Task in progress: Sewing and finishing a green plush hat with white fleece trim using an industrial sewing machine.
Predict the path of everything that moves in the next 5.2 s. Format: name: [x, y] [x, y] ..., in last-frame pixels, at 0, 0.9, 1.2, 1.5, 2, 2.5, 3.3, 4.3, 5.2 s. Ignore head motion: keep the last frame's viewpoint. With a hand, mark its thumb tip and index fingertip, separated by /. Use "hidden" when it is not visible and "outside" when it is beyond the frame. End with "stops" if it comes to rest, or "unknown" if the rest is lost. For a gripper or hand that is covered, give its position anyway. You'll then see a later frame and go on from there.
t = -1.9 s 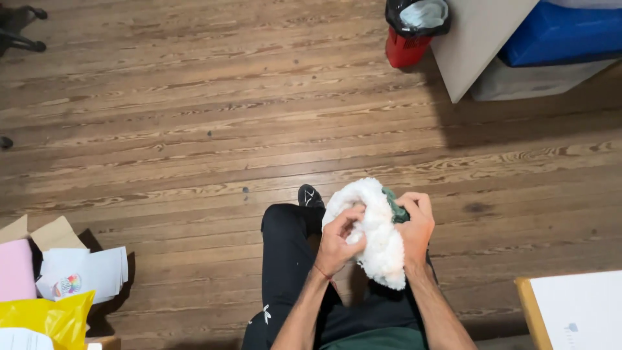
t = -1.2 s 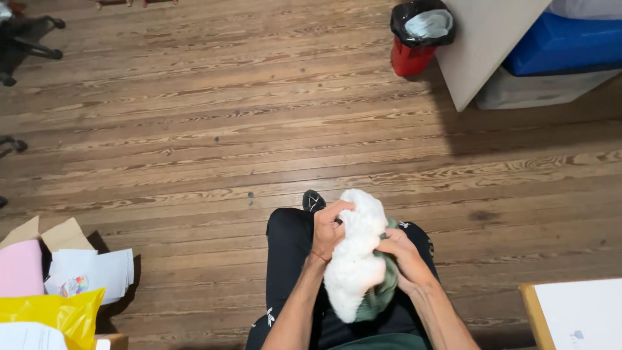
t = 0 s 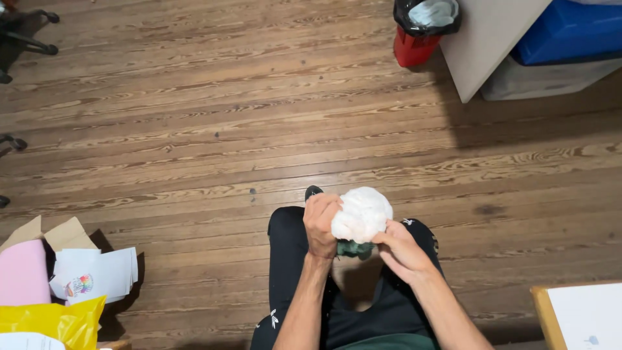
green plush hat with white fleece: [361, 220] [369, 223] [372, 229] [371, 228] [365, 230] [365, 228] [377, 261] [363, 257] [370, 251]
left hand: [348, 211]/[341, 207] [366, 233]/[359, 230] [359, 237]/[355, 231] [395, 284]/[404, 267] [354, 226]/[349, 226] [364, 235]/[357, 224] [376, 270]/[377, 249] [346, 261]/[343, 252] [333, 244]/[338, 241]
right hand: [371, 237]/[360, 218] [389, 231]/[380, 225] [397, 221]/[383, 211] [396, 220]/[389, 214] [380, 223]/[387, 199] [374, 231]/[375, 214] [387, 258]/[375, 251] [368, 195]/[377, 206] [402, 262]/[405, 245]

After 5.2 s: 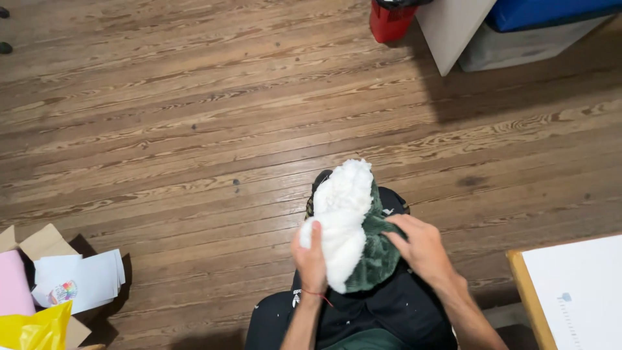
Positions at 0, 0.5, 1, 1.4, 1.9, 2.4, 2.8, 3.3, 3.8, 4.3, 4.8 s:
green plush hat with white fleece: [354, 228] [368, 234] [364, 229] [363, 224] [360, 252] [361, 263] [363, 271] [371, 278] [376, 285] [386, 280] [373, 259]
left hand: [317, 224]/[322, 221] [351, 240]/[354, 220] [357, 225]/[351, 205] [352, 230]/[350, 219] [357, 246]/[347, 245] [347, 263]/[353, 251] [357, 266]/[356, 245] [361, 266]/[358, 251] [361, 262]/[357, 244] [363, 248]/[362, 240] [368, 274]/[361, 252]
right hand: [385, 236]/[387, 220] [399, 252]/[386, 237] [385, 236]/[384, 219] [369, 233]/[372, 211] [368, 249]/[368, 244] [364, 260]/[362, 250] [378, 265]/[369, 253] [376, 262]/[370, 238] [377, 267]/[371, 264] [401, 252]/[403, 234] [391, 246]/[392, 243]

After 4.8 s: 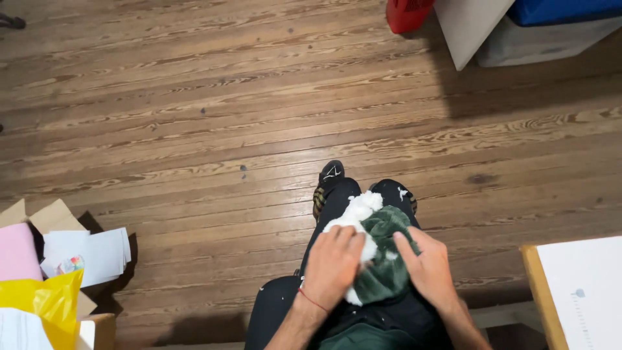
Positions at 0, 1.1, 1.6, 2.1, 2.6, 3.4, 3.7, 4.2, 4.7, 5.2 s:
green plush hat with white fleece: [377, 249] [365, 238] [363, 255] [357, 261] [370, 267] [372, 258] [366, 262] [366, 268] [363, 274] [371, 263]
left hand: [372, 264]/[365, 242] [352, 251]/[346, 244] [362, 215]/[356, 206] [363, 224]/[358, 226] [353, 229]/[351, 220] [352, 265]/[356, 257] [320, 235]/[320, 230] [311, 247]/[312, 245] [372, 256]/[377, 245] [360, 221]/[374, 212]
right hand: [397, 236]/[397, 234] [381, 252]/[375, 232] [388, 262]/[379, 246] [367, 297]/[378, 295] [434, 328]/[440, 319] [373, 277]/[386, 261] [377, 268]/[392, 272] [422, 255]/[408, 253] [368, 276]/[388, 276] [375, 307]/[395, 307]

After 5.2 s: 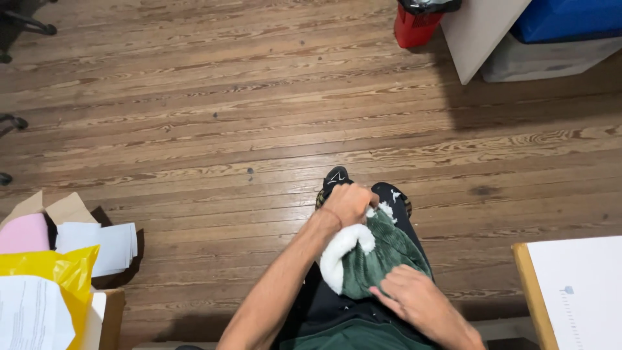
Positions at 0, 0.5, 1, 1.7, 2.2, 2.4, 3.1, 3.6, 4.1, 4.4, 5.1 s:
green plush hat with white fleece: [369, 255] [370, 244] [363, 260] [354, 288] [358, 286] [352, 290] [360, 302] [350, 247] [353, 246] [355, 244] [365, 251]
left hand: [359, 216]/[373, 208] [361, 237]/[354, 210] [353, 248]/[351, 238] [340, 270]/[339, 257] [347, 268]/[345, 253] [343, 273]/[337, 239] [351, 278]/[341, 265] [346, 283]/[322, 244] [357, 275]/[358, 267] [362, 275]/[360, 273] [360, 283]/[359, 281]
right hand: [373, 295]/[392, 294] [371, 248]/[374, 217] [372, 255]/[366, 241] [360, 272]/[362, 269] [363, 276]/[367, 265] [359, 283]/[367, 264] [372, 291]/[361, 269] [370, 273]/[365, 239] [360, 237]/[356, 220] [363, 237]/[352, 216] [375, 245]/[368, 237]

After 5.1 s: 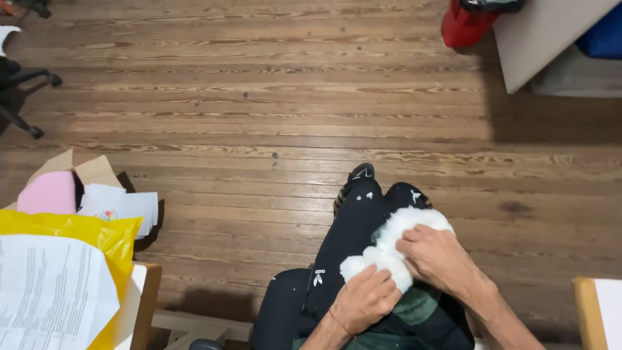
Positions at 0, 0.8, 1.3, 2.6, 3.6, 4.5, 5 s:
green plush hat with white fleece: [397, 261] [399, 260] [385, 262] [355, 277] [354, 270] [394, 228] [395, 225]
left hand: [389, 293]/[389, 291] [385, 277]/[382, 246] [365, 251]/[365, 235] [322, 237]/[328, 232] [333, 227]/[337, 222] [375, 231]/[360, 233] [393, 251]/[375, 252]
right hand: [408, 255]/[401, 246] [413, 262]/[424, 248] [400, 253]/[398, 243] [378, 277]/[359, 257] [385, 257]/[373, 235] [470, 210]/[422, 197] [436, 218]/[436, 206]

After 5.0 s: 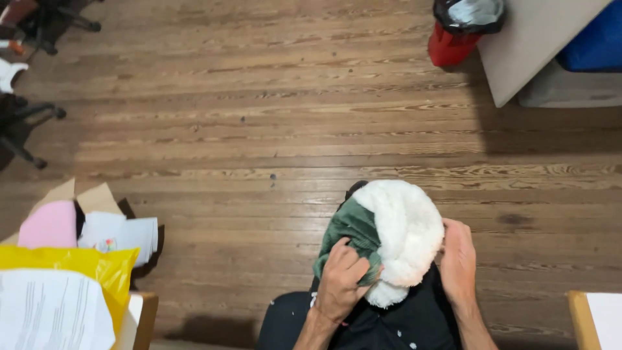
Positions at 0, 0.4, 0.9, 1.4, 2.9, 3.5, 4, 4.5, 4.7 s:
green plush hat with white fleece: [384, 239] [400, 246] [368, 223] [357, 217] [393, 114] [424, 105] [435, 105] [405, 58] [428, 28]
left hand: [381, 266]/[363, 268] [350, 256]/[334, 256] [289, 239]/[287, 241] [289, 234]/[294, 230] [373, 94]/[369, 78] [386, 224]/[404, 214] outside/[331, 25] [413, 136]/[416, 146] [406, 105]/[404, 118]
right hand: [424, 232]/[425, 220] [451, 219]/[446, 217] [471, 214]/[470, 210] [390, 205]/[404, 176] [429, 91]/[428, 87] [424, 110]/[430, 111] [448, 91]/[457, 104] [439, 50]/[444, 56] [459, 22]/[451, 29]

